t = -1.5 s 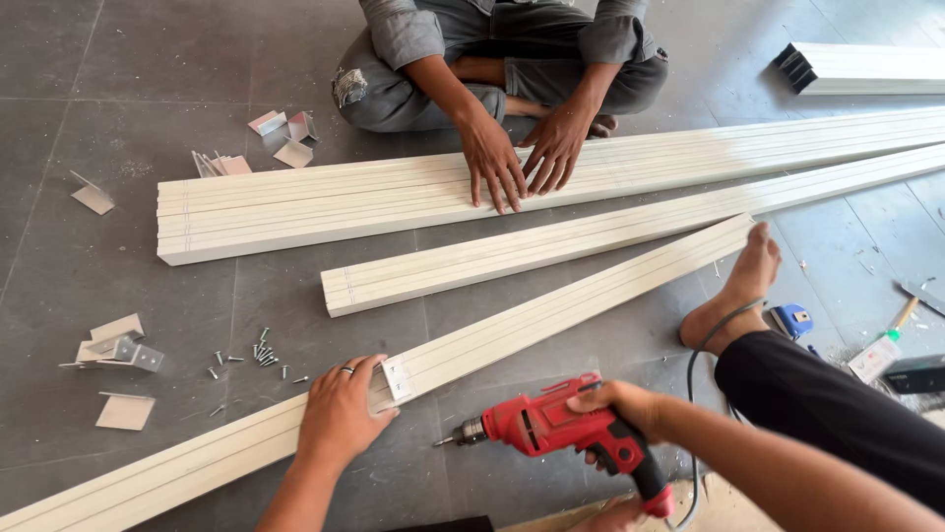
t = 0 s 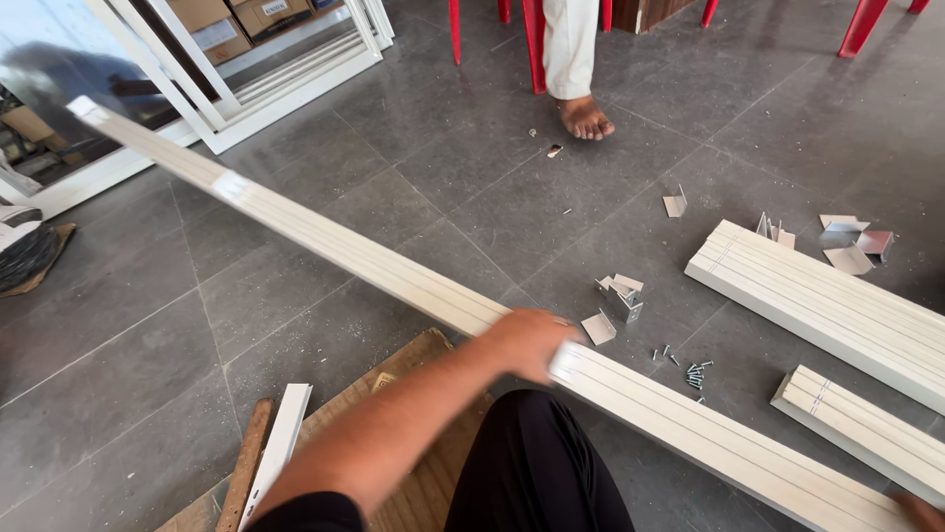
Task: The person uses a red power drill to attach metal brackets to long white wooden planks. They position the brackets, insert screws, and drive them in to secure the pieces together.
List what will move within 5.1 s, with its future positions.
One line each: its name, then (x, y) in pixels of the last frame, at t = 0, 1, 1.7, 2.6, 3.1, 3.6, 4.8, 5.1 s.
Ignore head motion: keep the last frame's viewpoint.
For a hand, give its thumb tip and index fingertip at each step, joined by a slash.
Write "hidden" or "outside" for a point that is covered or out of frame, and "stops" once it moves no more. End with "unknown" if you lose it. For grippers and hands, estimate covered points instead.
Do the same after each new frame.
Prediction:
long white plank with brackets: (517, 337) (605, 461) stops
small silver screw: hidden hidden hidden hidden hidden (775, 427) (767, 398) (758, 396)
left hand: (553, 385)/(581, 345) (527, 377)/(540, 324) (653, 372)/(652, 344) (688, 403)/(690, 396) (725, 414)/(723, 406) (767, 424)/(778, 433) (756, 396)/(769, 397) (748, 391)/(761, 394)
right hand: (821, 523)/(853, 468) (679, 472)/(703, 432) outside outside outside outside outside outside

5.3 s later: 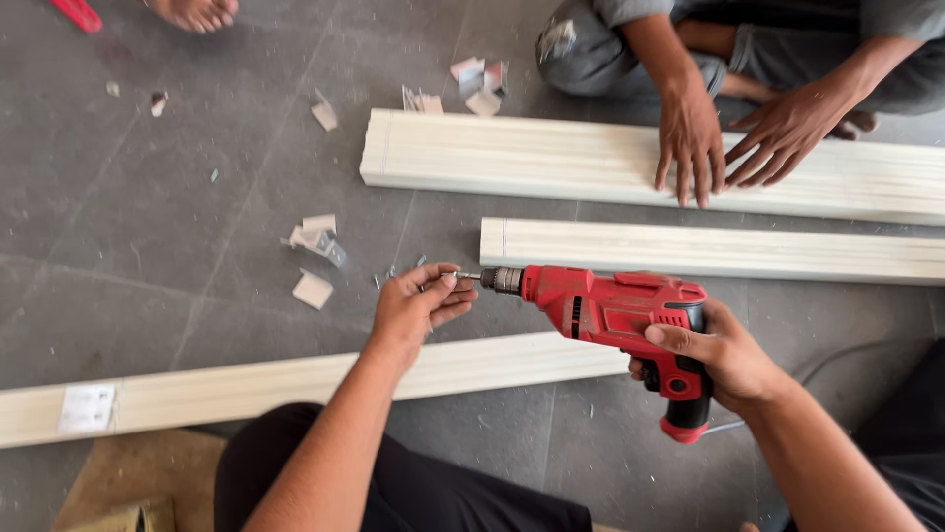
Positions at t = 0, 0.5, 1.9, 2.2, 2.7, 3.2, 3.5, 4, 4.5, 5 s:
red power drill: (617, 313) (644, 376) outside (909, 380) (897, 374) (884, 375) (878, 373) outside outside outside
metal angle bracket: (312, 290) (312, 290) (681, 345) (677, 348) (685, 347) (684, 347) (685, 354) stops
small silver screw: (453, 275) (491, 282) (815, 217) (785, 218) (773, 222) (756, 223) (741, 225) (771, 233) (715, 288) (727, 305)
left hand: (448, 278)/(458, 273) (499, 310)/(507, 285) (661, 365)/(679, 352) (668, 372)/(680, 319) (686, 374)/(664, 356) (693, 379)/(677, 324) (695, 381)/(679, 329) (698, 381)/(683, 329) (693, 378)/(676, 330) (689, 379)/(675, 329)
right hand: (651, 329)/(638, 318) (692, 397)/(643, 389) outside/(892, 381) (940, 419)/(863, 374) (924, 411)/(851, 371) (912, 411)/(840, 373) (909, 413)/(841, 376) outside/(928, 360) outside outside

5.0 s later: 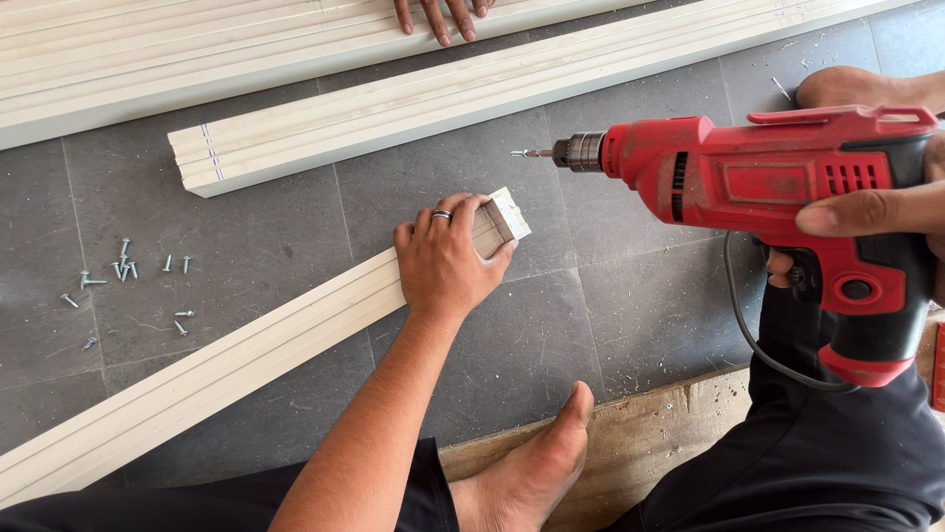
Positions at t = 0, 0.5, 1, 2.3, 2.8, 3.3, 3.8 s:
red power drill: (760, 183) (732, 177) (667, 176) (606, 174) (607, 178) (588, 174) (586, 171)
small silver screw: (520, 152) (528, 189) (510, 206) hidden hidden hidden hidden
right hand: (785, 228)/(772, 205) (756, 222)/(740, 131) (652, 217)/(650, 145) (607, 220)/(592, 149) (614, 229)/(595, 139) (602, 236)/(570, 130) (609, 228)/(582, 123)

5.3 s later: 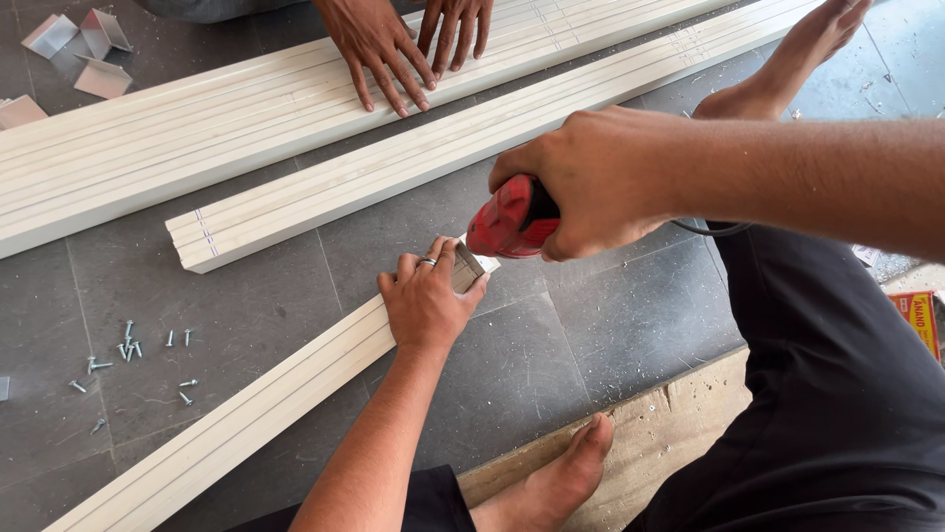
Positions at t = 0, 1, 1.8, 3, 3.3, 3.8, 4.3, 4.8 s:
red power drill: (520, 219) (529, 211) (509, 229) (513, 230) (513, 222) (529, 205) (628, 276) (610, 279)
left hand: (485, 283)/(452, 244) (487, 277)/(451, 241) (491, 282)/(455, 242) (487, 288)/(453, 249) (484, 288)/(452, 249) (489, 291)/(446, 232) (475, 295)/(451, 238) (453, 280)/(424, 230)
right hand: (558, 257)/(504, 188) (546, 256)/(512, 179) (554, 258)/(481, 200) (553, 260)/(500, 195) (549, 255)/(499, 189) (554, 243)/(526, 190) (649, 289)/(627, 257) (636, 286)/(601, 277)

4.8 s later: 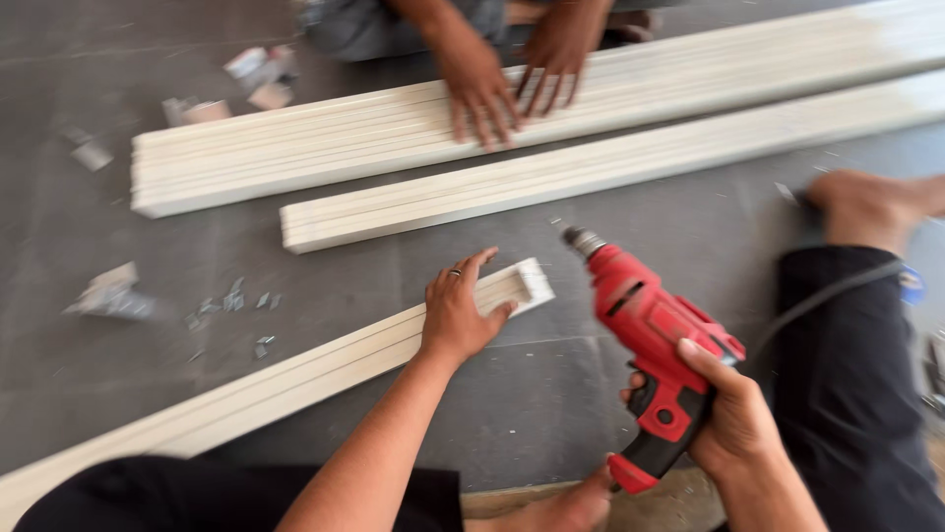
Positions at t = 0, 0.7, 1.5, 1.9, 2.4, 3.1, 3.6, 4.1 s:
red power drill: (660, 332) (624, 309) (632, 345) (622, 343) (676, 331) (667, 270) (635, 244) (592, 250)
small silver screw: hidden hidden (483, 246) (481, 250) (512, 265) hidden hidden hidden
left hand: (507, 305)/(488, 253) (265, 301)/(263, 293) (466, 243)/(480, 244) (466, 246)/(481, 248) (499, 255)/(514, 259) (524, 310)/(539, 273) (527, 313)/(530, 274) (534, 297)/(509, 256)
right hand: (684, 344)/(652, 330) (639, 339)/(620, 309) (656, 390)/(627, 343) (647, 387)/(633, 319) (700, 383)/(677, 307) (664, 300)/(672, 237) (625, 276)/(627, 235) (597, 292)/(590, 233)

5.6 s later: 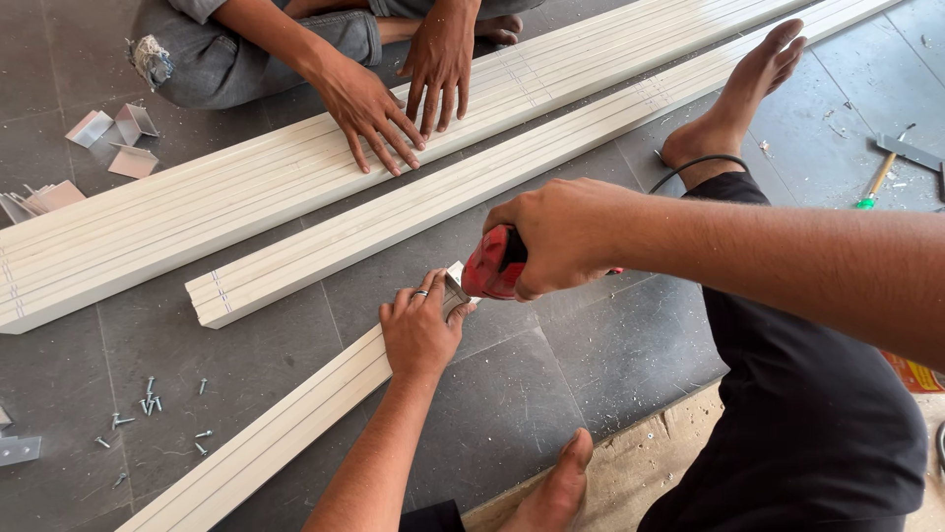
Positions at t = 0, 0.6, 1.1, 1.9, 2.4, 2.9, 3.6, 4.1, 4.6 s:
red power drill: (499, 266) (542, 250) (587, 355) (500, 386) stops
long white plank with brackets: (303, 417) (303, 417) (217, 471) outside outside outside outside outside outside
long white plank: (539, 151) (539, 151) (539, 151) (539, 151) (539, 151) (539, 151) (539, 151) (422, 254) (417, 322)
metal angle bracket: (456, 290) (456, 290) (456, 290) (437, 301) (450, 268) (319, 78) (223, 83) (242, 90) hidden
left hand: (471, 308)/(440, 275) (473, 320)/(438, 264) (289, 467)/(242, 393) (117, 509)/(13, 502) outside outside outside (43, 415)/outside (189, 409)/(178, 401)
right hand: (530, 304)/(499, 238) (538, 271)/(533, 238) (591, 328)/(582, 349) (472, 284)/(508, 252) (455, 248)/(473, 241) (300, 57)/(322, 49) (328, 255)/(315, 195) (431, 279)/(397, 235) (412, 328)/(372, 287)

